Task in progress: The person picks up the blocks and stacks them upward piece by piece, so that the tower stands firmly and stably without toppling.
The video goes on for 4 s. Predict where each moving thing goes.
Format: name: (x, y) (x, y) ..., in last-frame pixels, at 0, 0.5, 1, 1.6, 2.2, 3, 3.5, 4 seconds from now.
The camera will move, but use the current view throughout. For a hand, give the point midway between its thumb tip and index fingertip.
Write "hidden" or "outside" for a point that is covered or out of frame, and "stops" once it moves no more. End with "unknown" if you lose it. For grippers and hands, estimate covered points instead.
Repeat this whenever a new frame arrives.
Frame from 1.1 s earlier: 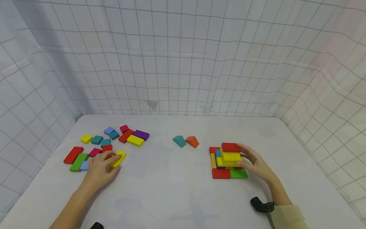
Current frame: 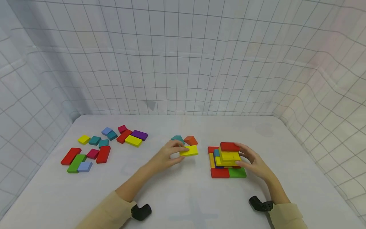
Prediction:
yellow rectangular block: (190, 151) (225, 155) (231, 155) stops
left hand: (180, 155) (215, 158) (220, 157) (222, 155) (222, 154) (161, 145) (104, 153) (102, 157)

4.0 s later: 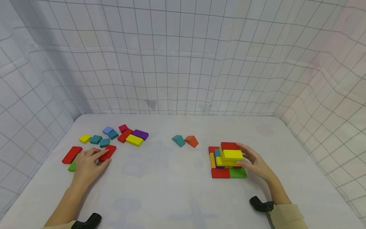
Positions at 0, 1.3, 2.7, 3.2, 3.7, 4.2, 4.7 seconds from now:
red rectangular block: (108, 153) (226, 143) (233, 144) stops
left hand: (103, 156) (218, 145) (226, 147) (226, 152) (225, 152) (224, 151) (168, 141)

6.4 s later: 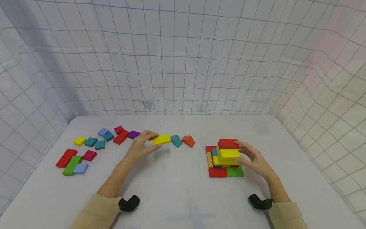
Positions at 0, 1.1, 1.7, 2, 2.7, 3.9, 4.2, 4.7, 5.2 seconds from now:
yellow rectangular block: (162, 139) (230, 153) stops
purple rectangular block: (134, 134) (134, 134) (134, 134) (134, 134) (134, 134) (136, 136) (140, 136) (189, 131) (225, 138)
left hand: (155, 142) (220, 155) (222, 153) (222, 150) (223, 150) (130, 138) (133, 137) (181, 133) (216, 139)

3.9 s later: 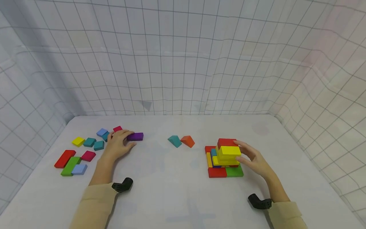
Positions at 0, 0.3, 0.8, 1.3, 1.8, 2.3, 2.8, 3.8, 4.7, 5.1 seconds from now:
purple rectangular block: (136, 136) (139, 136) (188, 131) (224, 138) (229, 140) stops
red rectangular block: (119, 138) (119, 138) (119, 138) (119, 138) (119, 138) (119, 138) (119, 138) (119, 137) (163, 133) (212, 145)
left hand: (129, 138) (132, 138) (180, 133) (216, 139) (222, 141) (222, 141) (212, 137) (110, 139) (155, 135) (200, 148)

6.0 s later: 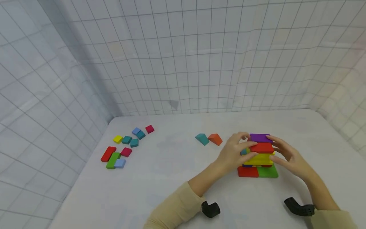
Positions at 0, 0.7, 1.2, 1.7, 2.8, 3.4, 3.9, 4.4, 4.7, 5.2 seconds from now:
teal square block: (141, 135) (141, 135) (141, 135) (141, 135) (148, 135) (211, 126) (251, 132) (256, 134) stops
left hand: (250, 149) (251, 144) (251, 144) (177, 132) (143, 135) (205, 128) (245, 134) (250, 135) (251, 135) (201, 127)

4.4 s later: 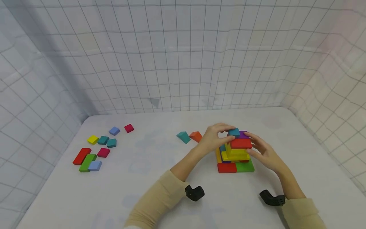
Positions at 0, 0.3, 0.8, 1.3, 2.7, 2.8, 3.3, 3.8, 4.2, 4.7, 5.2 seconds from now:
teal square block: (112, 143) (112, 143) (112, 143) (112, 143) (199, 125) (213, 124) (246, 131) stops
left hand: (229, 133) (229, 133) (182, 126) (112, 138) (194, 126) (208, 126) (241, 132) (241, 135) (238, 134) (238, 131) (156, 129)

